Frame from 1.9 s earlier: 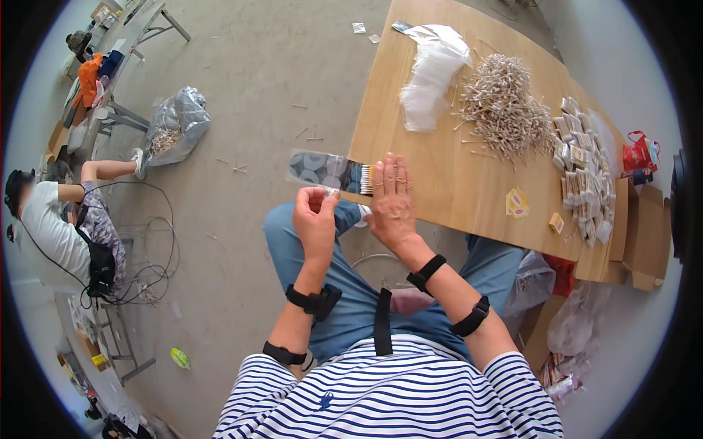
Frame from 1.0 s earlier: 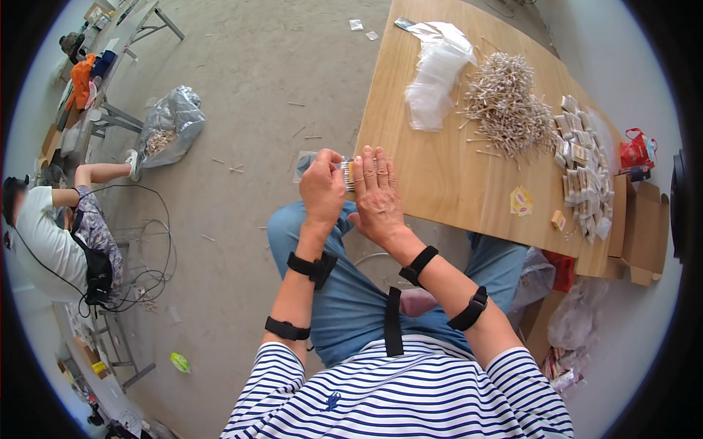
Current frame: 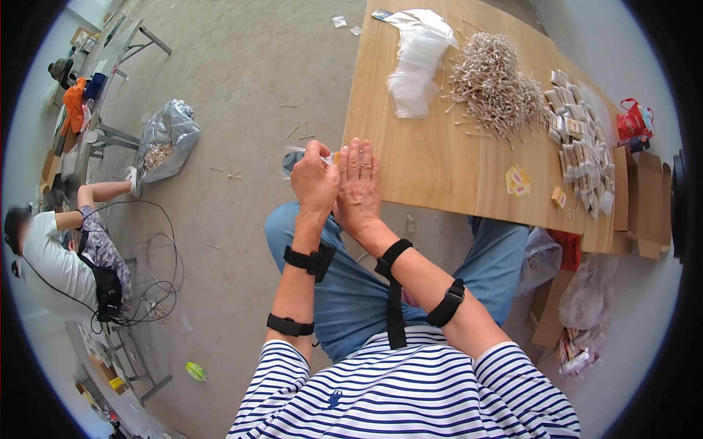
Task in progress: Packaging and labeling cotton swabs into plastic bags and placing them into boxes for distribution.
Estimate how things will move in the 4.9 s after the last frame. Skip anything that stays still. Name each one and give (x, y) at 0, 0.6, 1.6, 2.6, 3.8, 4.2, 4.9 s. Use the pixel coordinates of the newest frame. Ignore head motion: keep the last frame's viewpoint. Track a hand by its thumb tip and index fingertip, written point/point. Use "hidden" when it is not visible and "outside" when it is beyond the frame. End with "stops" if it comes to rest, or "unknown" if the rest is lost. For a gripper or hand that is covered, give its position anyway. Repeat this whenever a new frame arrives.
bundle of cotton swabs: (331, 161) (332, 158) (331, 161) (337, 163) (346, 167) (343, 166) (335, 166)
yellow paper label: (336, 158) (334, 156) (334, 159) hidden (353, 167) (345, 166) (338, 166)
left hand: (330, 162)/(325, 154) (324, 163)/(319, 154) (325, 168)/(319, 166) (331, 156)/(335, 159) (326, 156)/(329, 157) (324, 156)/(327, 158) (316, 153)/(324, 158)
right hand: (336, 190)/(347, 147) (341, 178)/(345, 145) (338, 184)/(343, 149) (342, 191)/(344, 153) (351, 202)/(369, 151) (345, 203)/(356, 154) (342, 202)/(349, 154)

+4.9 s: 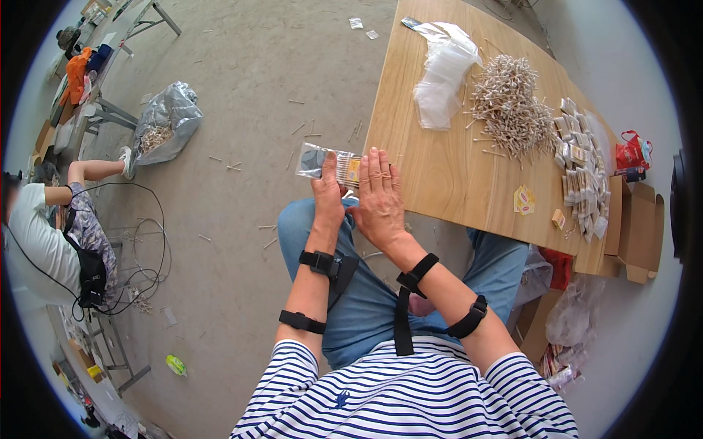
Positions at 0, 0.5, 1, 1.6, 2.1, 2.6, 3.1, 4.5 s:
left hand: (332, 153)/(338, 159) (339, 156)/(342, 158) (339, 156)/(341, 159) (315, 151)/(326, 158) (321, 150)/(325, 155) (321, 150)/(326, 155) (324, 153)/(328, 158) (333, 156)/(332, 158)
right hand: (353, 206)/(367, 158) (350, 188)/(359, 155) (356, 208)/(381, 159) (353, 207)/(378, 158) (353, 206)/(375, 157) unknown

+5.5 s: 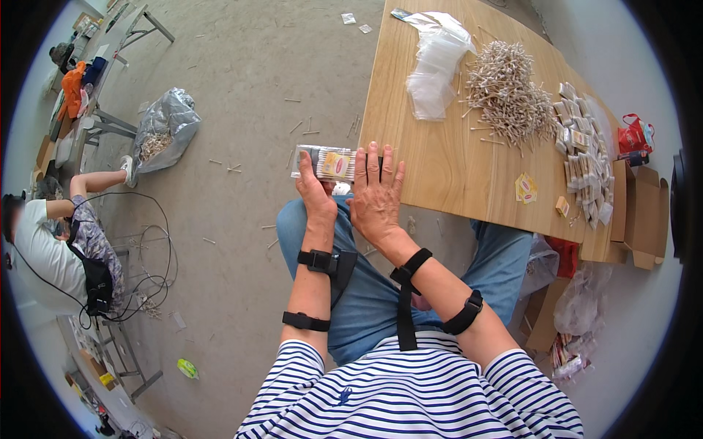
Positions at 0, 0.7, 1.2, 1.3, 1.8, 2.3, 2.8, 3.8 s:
single cotton swab: hidden (492, 142) (483, 139) (479, 142) (463, 165) stops
left hand: (301, 151)/(315, 158) (300, 162)/(320, 171) (360, 209)/(370, 212) (392, 223)/(399, 222) unknown
right hand: (353, 197)/(362, 151) (402, 196)/(415, 160) (467, 156)/(484, 135) (459, 158)/(476, 138) (461, 180)/(472, 171) (463, 180)/(475, 179) stops

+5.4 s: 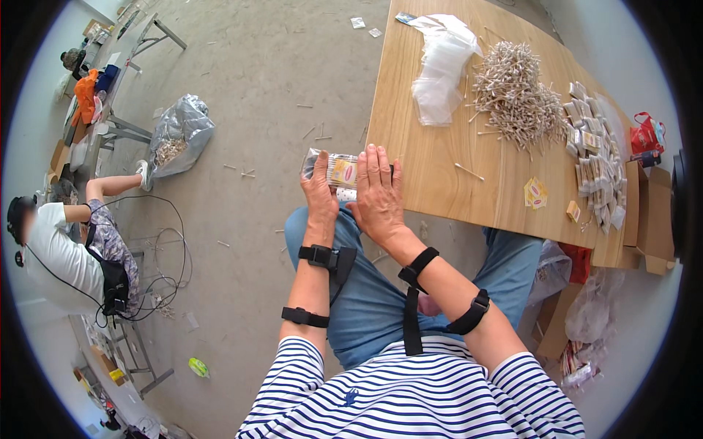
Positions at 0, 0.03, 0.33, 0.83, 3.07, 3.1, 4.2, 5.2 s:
left hand: (323, 153)/(323, 156) (323, 153)/(323, 156) (326, 154)/(326, 156) (326, 156)/(327, 158) (279, 168)/(271, 166) (287, 170)/(276, 166) (462, 220)/(453, 166) (463, 218)/(455, 166)

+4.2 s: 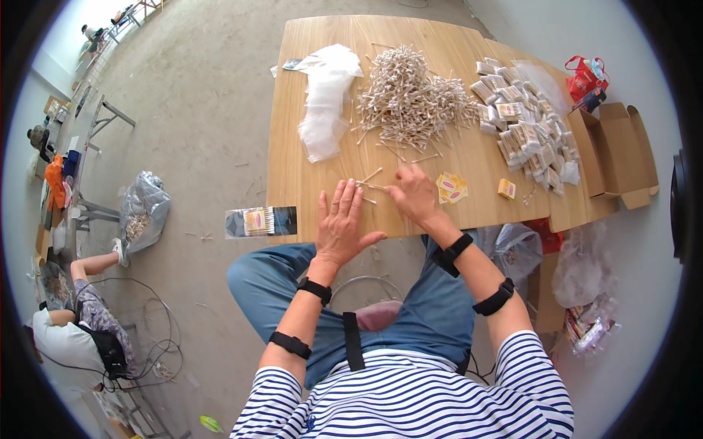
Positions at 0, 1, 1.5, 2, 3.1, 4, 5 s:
single cotton swab: (371, 176) (371, 176) (363, 182) (363, 184) (371, 177) (371, 177) (367, 192)
right hand: (391, 186)/(399, 181) (378, 180)/(382, 179) (369, 183)/(371, 182) (371, 183)/(370, 182) (381, 186)/(382, 184) (374, 201)/(378, 198) (374, 195)/(374, 192)

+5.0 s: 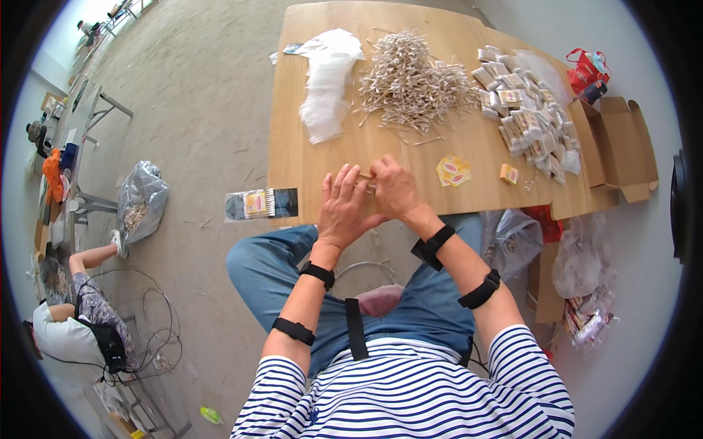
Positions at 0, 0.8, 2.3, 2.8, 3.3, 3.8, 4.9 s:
single cotton swab: hidden hidden (348, 139) (349, 138) (369, 166) (367, 174) hidden
single cotton swab: hidden hidden hidden hidden (378, 136) (378, 136) (382, 159)
right hand: (374, 178)/(374, 175) (391, 155)/(394, 152) (381, 168)/(380, 168) (355, 149)/(361, 145) (397, 162)/(400, 159) (371, 173)/(369, 173) (394, 169)/(394, 168)

